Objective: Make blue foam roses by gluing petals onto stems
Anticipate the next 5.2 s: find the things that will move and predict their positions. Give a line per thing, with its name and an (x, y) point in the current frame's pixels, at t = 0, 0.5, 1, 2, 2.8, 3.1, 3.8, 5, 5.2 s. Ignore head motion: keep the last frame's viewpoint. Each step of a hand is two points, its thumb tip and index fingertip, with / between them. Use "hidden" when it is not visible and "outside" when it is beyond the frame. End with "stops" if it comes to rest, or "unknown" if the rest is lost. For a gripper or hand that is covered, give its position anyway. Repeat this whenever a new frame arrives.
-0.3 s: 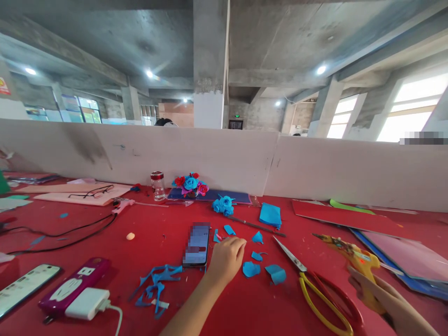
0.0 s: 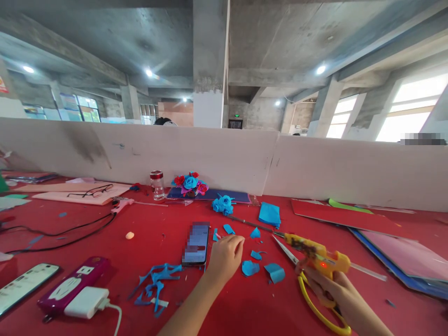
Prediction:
yellow hot glue gun: (318, 255) (285, 255) (285, 256) (285, 254) (287, 256) (286, 255) (287, 257) (291, 260) (292, 260)
right hand: (305, 267)/(317, 285) (275, 261)/(273, 258) (277, 262)/(279, 266) (277, 263)/(281, 267) (278, 262)/(279, 266) (278, 264)/(280, 265) (281, 265)/(283, 268) (281, 265)/(279, 266) (282, 265)/(282, 268)

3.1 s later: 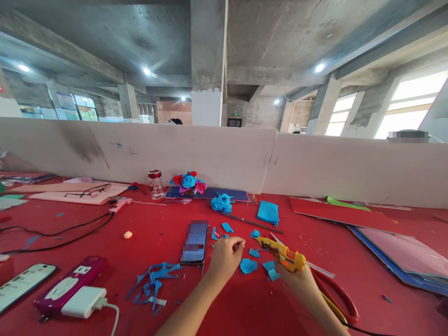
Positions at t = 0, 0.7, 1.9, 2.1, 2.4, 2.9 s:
right hand: (276, 261)/(278, 263) (279, 262)/(282, 266) (279, 262)/(277, 263) (280, 263)/(280, 266) (280, 262)/(282, 268) (281, 263)/(285, 271)

